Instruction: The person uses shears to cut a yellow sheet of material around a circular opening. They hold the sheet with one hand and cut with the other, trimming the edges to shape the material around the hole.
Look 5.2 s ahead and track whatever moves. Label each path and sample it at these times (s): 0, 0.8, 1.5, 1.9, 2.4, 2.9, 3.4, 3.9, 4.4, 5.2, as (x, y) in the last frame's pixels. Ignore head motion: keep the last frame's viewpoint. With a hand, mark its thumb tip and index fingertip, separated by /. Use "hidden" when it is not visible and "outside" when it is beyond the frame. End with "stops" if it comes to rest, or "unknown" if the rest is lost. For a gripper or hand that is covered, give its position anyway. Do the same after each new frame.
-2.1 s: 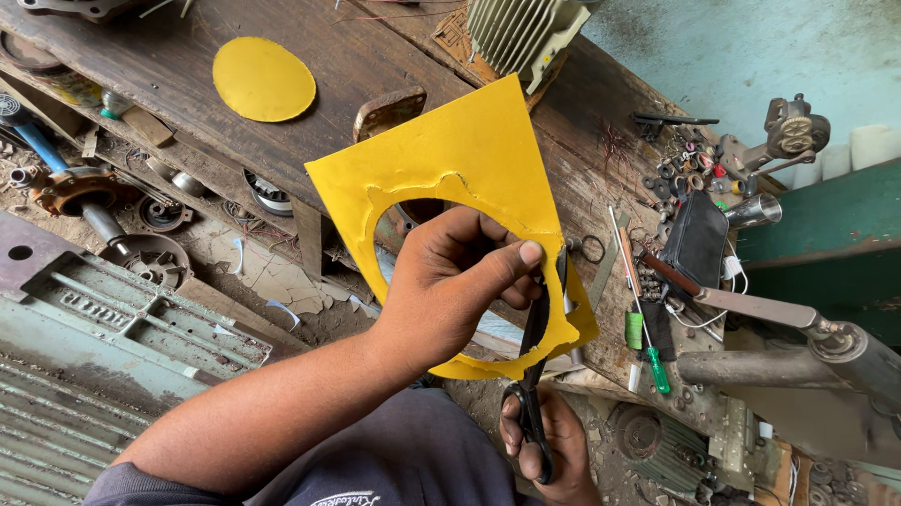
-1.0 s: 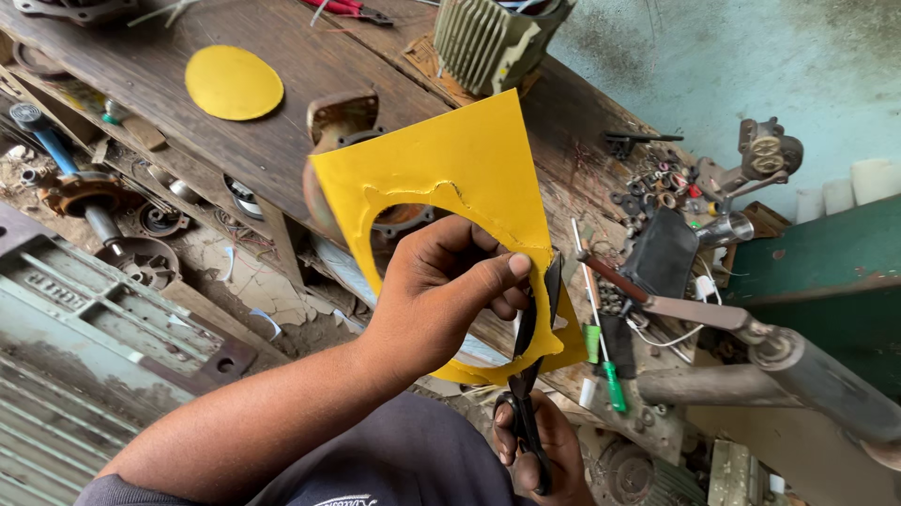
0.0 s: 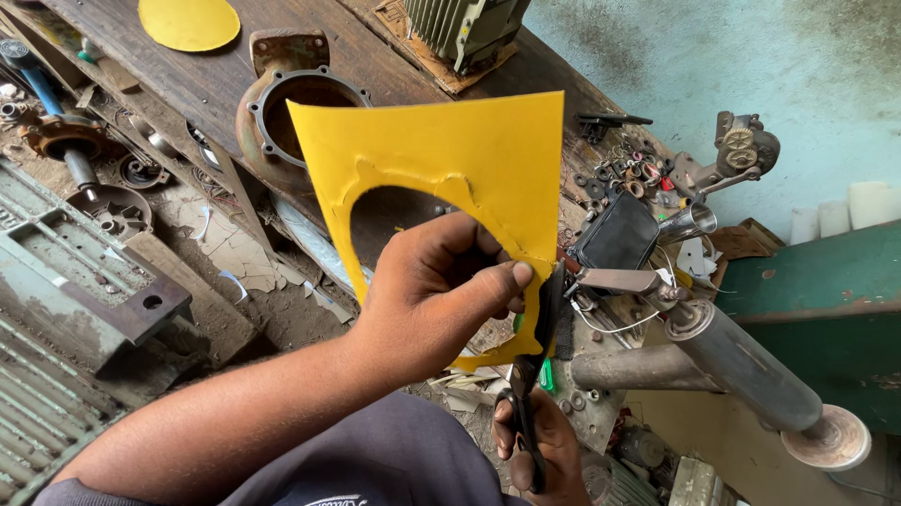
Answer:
yellow sheet with circular hole: (450, 162) (481, 137) (522, 124) (551, 119) (580, 127) (575, 120) (563, 115) (570, 121) (570, 120) (550, 127)
large black-handled shears: (527, 368) (535, 369) (540, 370) (537, 368) (534, 364) (533, 359) (526, 354) (518, 357) (514, 360) (500, 363)
left hand: (518, 272)/(516, 274) (531, 276)/(524, 264) (530, 284)/(521, 267) (540, 275)/(543, 249) (528, 277)/(510, 256) (526, 270)/(509, 250) (527, 259)/(514, 246) (515, 253)/(508, 230) (512, 261)/(505, 238) (504, 266)/(498, 248)
right hand: (529, 452)/(502, 412) (536, 454)/(510, 412) (547, 464)/(516, 415) (545, 469)/(514, 413) (546, 465)/(516, 410) (546, 457)/(519, 407) (539, 456)/(508, 406) (535, 458)/(504, 411) (533, 454)/(501, 415) (518, 463)/(488, 421)

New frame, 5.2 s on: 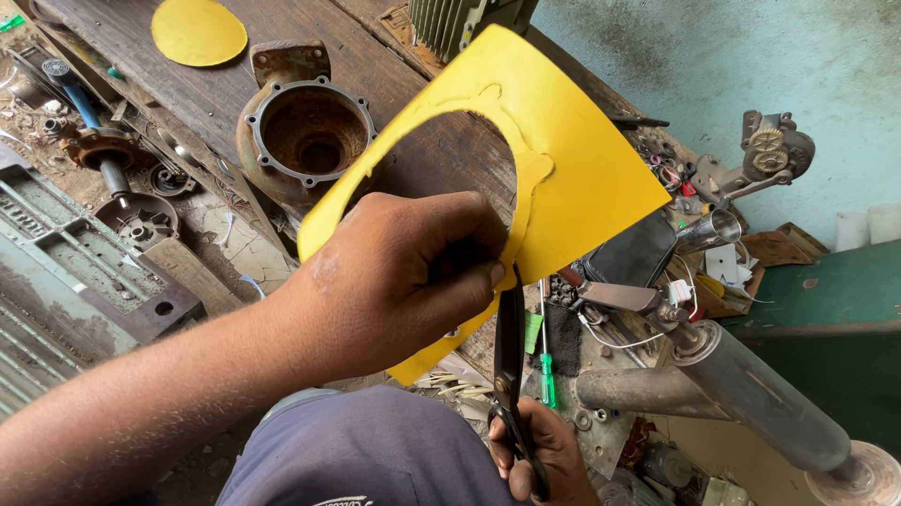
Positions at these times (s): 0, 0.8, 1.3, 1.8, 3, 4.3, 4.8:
yellow sheet with circular hole: (542, 134) (501, 168) (433, 154) (404, 164) (355, 155) (370, 72) (380, 88)
large black-handled shears: (508, 374) (488, 380) (467, 380) (470, 357) (535, 175) (424, 309) (417, 294)
left hand: (494, 280)/(490, 260) (460, 282)/(455, 284) (416, 275)/(398, 272) (403, 219)/(407, 216) (380, 240)/(391, 225) (383, 154)/(392, 127) (388, 149)/(396, 135)
right hand: (524, 480)/(496, 434) (500, 484)/(480, 434) (464, 452)/(462, 436) (449, 435)/(461, 404) (422, 249)/(457, 212) (420, 379)/(422, 359) (412, 363)/(410, 346)

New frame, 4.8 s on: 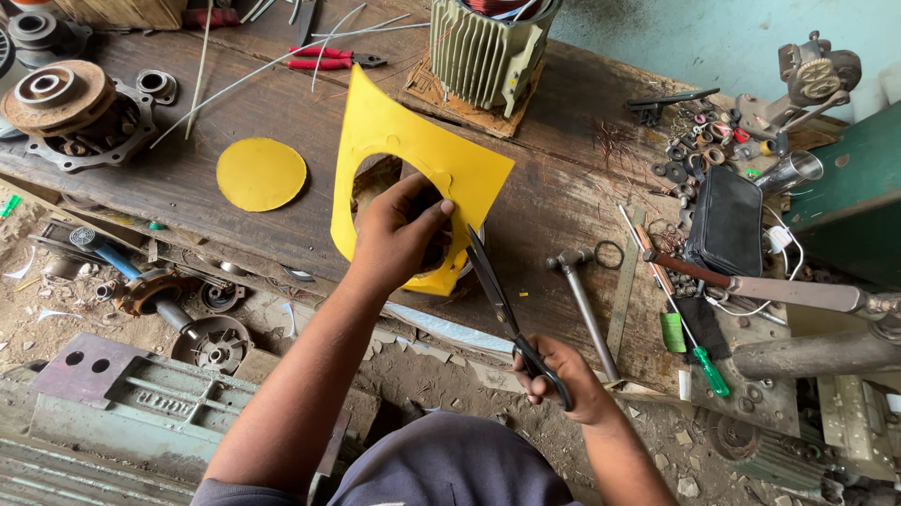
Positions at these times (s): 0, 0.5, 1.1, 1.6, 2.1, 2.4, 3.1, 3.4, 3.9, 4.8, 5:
yellow sheet with circular hole: (420, 150) (433, 154) (441, 153) (439, 144) (442, 147) (443, 150) (455, 150) (455, 147) (462, 145) (468, 144) (470, 145)
large black-handled shears: (508, 320) (516, 325) (536, 328) (530, 322) (523, 313) (528, 315) (542, 317) stops
left hand: (449, 204)/(446, 187) (457, 213)/(462, 182) (476, 214)/(477, 177) (475, 208)/(478, 178) (476, 209)/(475, 182) (481, 212)/(479, 185) (493, 214)/(493, 182) (495, 211)/(496, 182) (494, 214)/(485, 169) (494, 223)/(487, 176) (494, 228)/(488, 185)
right hand: (538, 387)/(520, 368) (538, 407)/(524, 373) (564, 414)/(541, 381) (548, 406)/(536, 373) (534, 388)/(527, 361) (538, 392)/(531, 363) (544, 399)/(541, 367) (543, 397)/(543, 367) (543, 398)/(545, 369) (546, 402)/(544, 368) (549, 403)/(546, 368)

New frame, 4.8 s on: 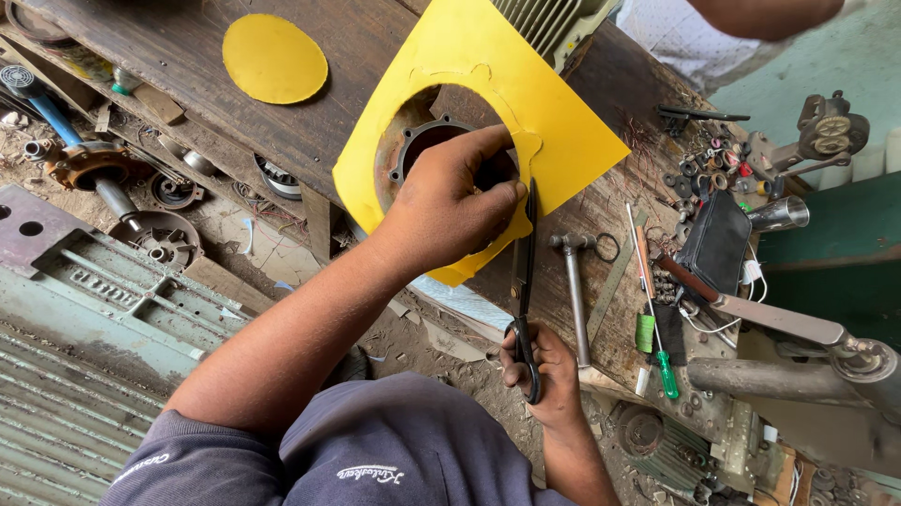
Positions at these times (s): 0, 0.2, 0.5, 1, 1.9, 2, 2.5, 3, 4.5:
yellow sheet with circular hole: (510, 98) (511, 100) (511, 98) (510, 102) (511, 126) (505, 128) (537, 156) (538, 140) (532, 161)
left hand: (513, 188)/(517, 138) (511, 194)/(514, 148) (513, 192)/(515, 143) (516, 198)/(522, 152) (525, 214)/(516, 169) (521, 189)/(529, 190) (510, 159)/(509, 166) (528, 173)/(520, 173) (541, 201)/(531, 193)
right hand: (504, 374)/(508, 343) (507, 376)/(509, 343) (509, 375)/(512, 342) (506, 376)/(511, 344) (509, 377)/(510, 351) (510, 377)/(511, 350) (526, 386)/(517, 347) (548, 382)/(535, 343) (540, 375)/(512, 338)

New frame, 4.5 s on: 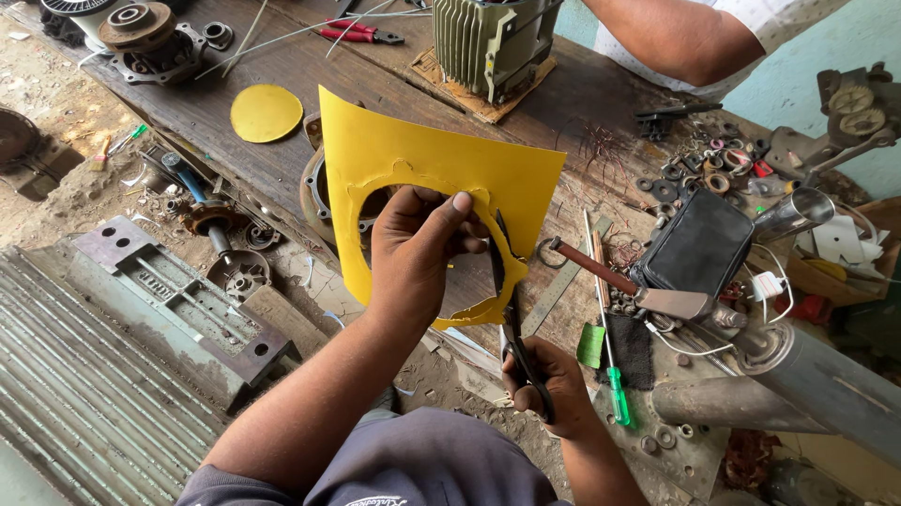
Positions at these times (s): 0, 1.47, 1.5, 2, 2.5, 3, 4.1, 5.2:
yellow sheet with circular hole: (448, 166) (455, 173) (455, 173) (442, 160) (447, 135) (463, 140) (457, 129) (453, 166)
large black-handled shears: (511, 316) (510, 311) (510, 311) (513, 328) (524, 333) (517, 329) (511, 315) (573, 138)
left hand: (460, 202)/(458, 198) (471, 208)/(472, 206) (471, 209)/(472, 207) (471, 220)/(479, 206) (457, 223)/(470, 193) (447, 258)/(463, 188) (422, 114)/(428, 124) (463, 234)/(472, 237)
right hand: (523, 405)/(508, 368) (503, 402)/(501, 367) (503, 402)/(501, 368) (524, 419)/(515, 381) (549, 423)/(531, 384) (541, 413)/(526, 383) (507, 394)/(516, 365) (506, 238)/(529, 214)

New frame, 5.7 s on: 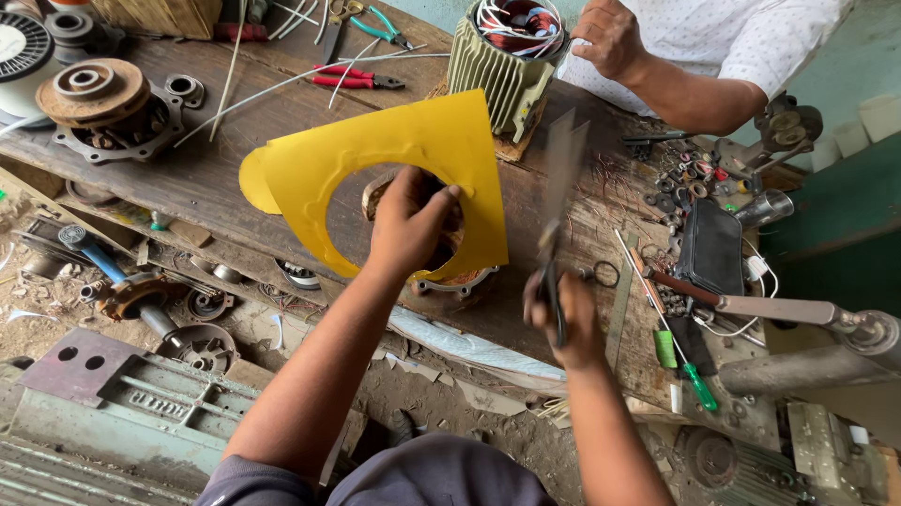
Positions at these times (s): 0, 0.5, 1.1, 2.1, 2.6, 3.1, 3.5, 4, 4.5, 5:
yellow sheet with circular hole: (408, 146) (404, 161) (404, 165) (413, 166) (420, 167) (427, 169) (427, 174) (433, 189) (434, 189) (448, 193)
large black-handled shears: (552, 239) (518, 330) (507, 340) (512, 340) (517, 345) (523, 343) (521, 341) (516, 343) stops
left hand: (453, 189)/(447, 181) (436, 201)/(437, 189) (437, 220)/(428, 197) (459, 226)/(448, 199) (466, 231)/(458, 203) (474, 236)/(465, 208) (477, 238)/(464, 214) (479, 241)/(464, 218) (473, 241)/(460, 222) (463, 229)/(465, 224)
right hand: (538, 302)/(537, 283) (546, 403)/(529, 374) (545, 414)/(520, 390) (542, 424)/(523, 402) (536, 430)/(525, 406) (539, 431)/(528, 401) (536, 429)/(526, 399) (528, 429)/(519, 402) (523, 430)/(514, 400) (527, 437)/(510, 401)

